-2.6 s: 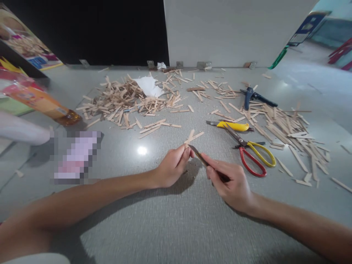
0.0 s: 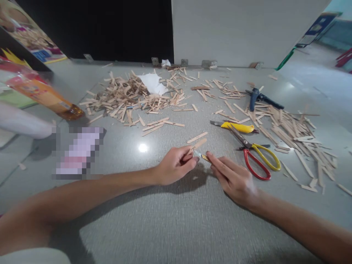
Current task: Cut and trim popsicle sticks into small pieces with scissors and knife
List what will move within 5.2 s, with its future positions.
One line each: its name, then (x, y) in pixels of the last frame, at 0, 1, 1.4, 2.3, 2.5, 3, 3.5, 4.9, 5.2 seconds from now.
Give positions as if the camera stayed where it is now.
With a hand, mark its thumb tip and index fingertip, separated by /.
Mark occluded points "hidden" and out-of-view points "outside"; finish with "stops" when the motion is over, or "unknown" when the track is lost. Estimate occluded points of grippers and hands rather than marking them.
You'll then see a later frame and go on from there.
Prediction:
slim brass-colored craft knife: (206, 158) (205, 158) (206, 157) (205, 157) (205, 157) (205, 157) (206, 156) (217, 146) (214, 146)
flat popsicle stick piece: (200, 144) (200, 143) (200, 142) (200, 143) (200, 143) (198, 143) (197, 139) (198, 140) (195, 138)
left hand: (200, 160)/(182, 162) (203, 153)/(197, 167) (202, 153)/(199, 166) (203, 154)/(199, 167) (202, 153)/(197, 167) (199, 151)/(196, 164) (200, 151)/(199, 164) (197, 147)/(187, 160) (192, 146)/(192, 155)
right hand: (213, 166)/(204, 150) (213, 168)/(209, 150) (215, 166)/(210, 149) (216, 167)/(209, 151) (216, 167)/(209, 150) (217, 166)/(208, 149) (219, 165)/(212, 150) (216, 155)/(209, 141) (216, 155)/(207, 146)

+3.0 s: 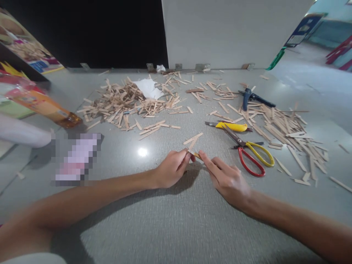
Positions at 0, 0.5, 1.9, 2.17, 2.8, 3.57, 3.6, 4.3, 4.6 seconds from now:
slim brass-colored craft knife: (199, 157) (198, 156) (212, 146) (208, 146) (216, 140) stops
flat popsicle stick piece: (193, 144) (192, 140) (192, 141) (189, 139) (194, 148) (207, 146) (208, 146) (212, 139) (210, 137)
left hand: (194, 152)/(192, 164) (194, 152)/(195, 165) (191, 148)/(182, 161) (187, 147)/(188, 156) (192, 156)/(192, 148) (175, 137)/(182, 130) (173, 134)/(179, 129) (173, 123)/(178, 116) (172, 120)/(177, 119)
right hand: (212, 166)/(201, 149) (214, 164)/(204, 150) (211, 154)/(204, 141) (211, 155)/(202, 147) (203, 172)/(185, 158) (211, 156)/(204, 136) (211, 156)/(205, 136) (208, 156)/(203, 150) (213, 153)/(206, 147)

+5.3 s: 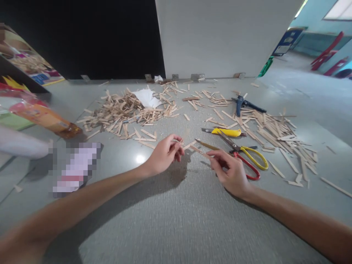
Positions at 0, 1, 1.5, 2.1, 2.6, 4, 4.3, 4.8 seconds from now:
flat popsicle stick piece: (200, 151) (197, 157) (200, 161) (199, 161) (214, 144) (212, 142) stops
flat popsicle stick piece: (178, 142) (191, 147) (194, 157) (196, 151) (175, 132) (189, 156) (187, 155) (188, 150)
thin wooden stick: (168, 134) (168, 134) (168, 134) (168, 134) (175, 145) (199, 158) (199, 158) (197, 161)
left hand: (183, 142)/(182, 144) (187, 157)/(191, 152) (189, 163)/(196, 156) (194, 159)/(190, 156) (169, 142)/(178, 143) (190, 155)/(191, 153) (191, 157)/(190, 153) (190, 159)/(185, 154)
right hand: (211, 158)/(205, 158) (207, 162)/(202, 165) (206, 166)/(201, 168) (205, 164)/(201, 165) (210, 153)/(207, 150) (213, 159)/(209, 170) (212, 160)/(208, 171) (209, 163)/(210, 177)

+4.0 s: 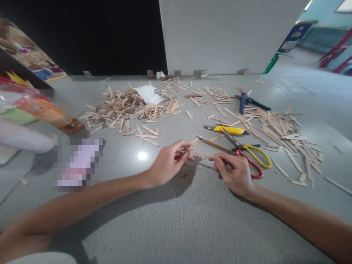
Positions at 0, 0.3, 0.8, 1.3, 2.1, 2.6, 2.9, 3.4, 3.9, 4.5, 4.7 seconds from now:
scissors with red and yellow handles: (239, 146) (239, 146) (239, 146) (239, 146) (239, 146) (239, 146) (237, 145) (236, 141) (226, 142) (219, 190) (218, 191)
flat popsicle stick piece: (190, 153) (188, 152) (190, 147) (191, 145) (196, 147) (192, 154) (187, 153) (185, 155) (189, 153) (197, 138) (208, 147)
thin wooden stick: (201, 155) (201, 155) (199, 158) (200, 157) (200, 160) (199, 159) (194, 158) (190, 151) (191, 157) (194, 141) (202, 146)
left hand: (191, 152)/(193, 150) (193, 154)/(192, 150) (191, 156)/(186, 151) (190, 156)/(192, 151) (194, 158)/(196, 152) (191, 154)/(192, 149) (195, 158)/(190, 149) (187, 160)/(196, 143) (178, 159)/(176, 164) (192, 149)/(190, 156) (198, 159)/(192, 171)
right hand: (215, 156)/(211, 167) (214, 157)/(210, 169) (211, 161)/(212, 174) (211, 161)/(215, 175) (205, 164)/(207, 177) (213, 157)/(205, 158) (247, 153)/(241, 155) (257, 152)/(245, 147) (214, 146)/(227, 152) (234, 217)/(209, 207) (230, 218)/(210, 207)

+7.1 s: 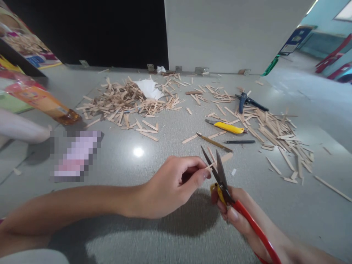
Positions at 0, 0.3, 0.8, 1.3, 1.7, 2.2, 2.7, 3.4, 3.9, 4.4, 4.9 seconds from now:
scissors with red and yellow handles: (222, 188) (223, 187) (222, 185) (235, 159) stops
flat popsicle stick piece: (217, 134) (217, 134) (217, 134) (217, 134) (217, 134) (217, 134) (217, 134) (214, 136) (197, 136) stops
flat popsicle stick piece: (222, 160) (224, 164) (216, 152) (185, 120) (196, 140) (197, 149) (197, 164) (190, 154) (189, 157) (189, 161) (187, 162)
thin wooden stick: (213, 158) (213, 161) (208, 151) (186, 126) (199, 146) (195, 145) (196, 153) (186, 146) (193, 145) (195, 147) (194, 148)
left hand: (209, 169)/(206, 184) (209, 173)/(208, 187) (208, 162)/(204, 175) (186, 130)/(185, 138) (196, 147)/(194, 154) (189, 141)/(188, 146) (202, 155)/(199, 150) (190, 145)/(188, 147) (191, 147)/(189, 150) (190, 150)/(190, 154) (189, 149)/(189, 154)

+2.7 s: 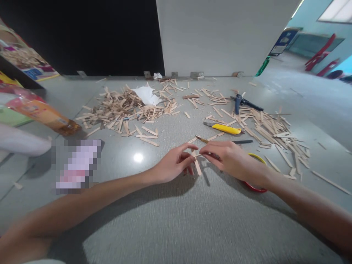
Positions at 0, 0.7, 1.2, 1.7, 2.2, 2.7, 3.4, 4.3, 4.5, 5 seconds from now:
flat popsicle stick piece: (216, 136) (213, 138) (197, 139) (198, 142) (195, 141) (195, 143) (189, 154) (195, 144) (195, 144) (191, 149)
flat popsicle stick piece: (198, 166) (191, 157) (190, 160) (190, 164) (188, 165) (187, 166) (190, 168) hidden hidden hidden
thin wooden stick: (197, 155) (187, 149) (193, 148) (195, 149) (194, 151) (194, 152) (193, 155) (195, 153) (195, 152) (197, 148)
left hand: (202, 157)/(199, 152) (190, 148)/(188, 150) (191, 150)/(189, 154) (191, 153)/(191, 157) (189, 153)/(190, 158) (187, 154)/(190, 158) (194, 156)/(191, 149) (200, 158)/(193, 149) (201, 158)/(194, 150) (200, 156)/(193, 152)
right hand: (203, 154)/(198, 159) (221, 136)/(213, 139) (203, 145)/(204, 147) (204, 150)/(204, 150) (203, 151)/(202, 155) (204, 152)/(203, 158) (198, 160)/(201, 165) (199, 152)/(204, 155) (200, 150)/(204, 153) (195, 153)/(200, 156)

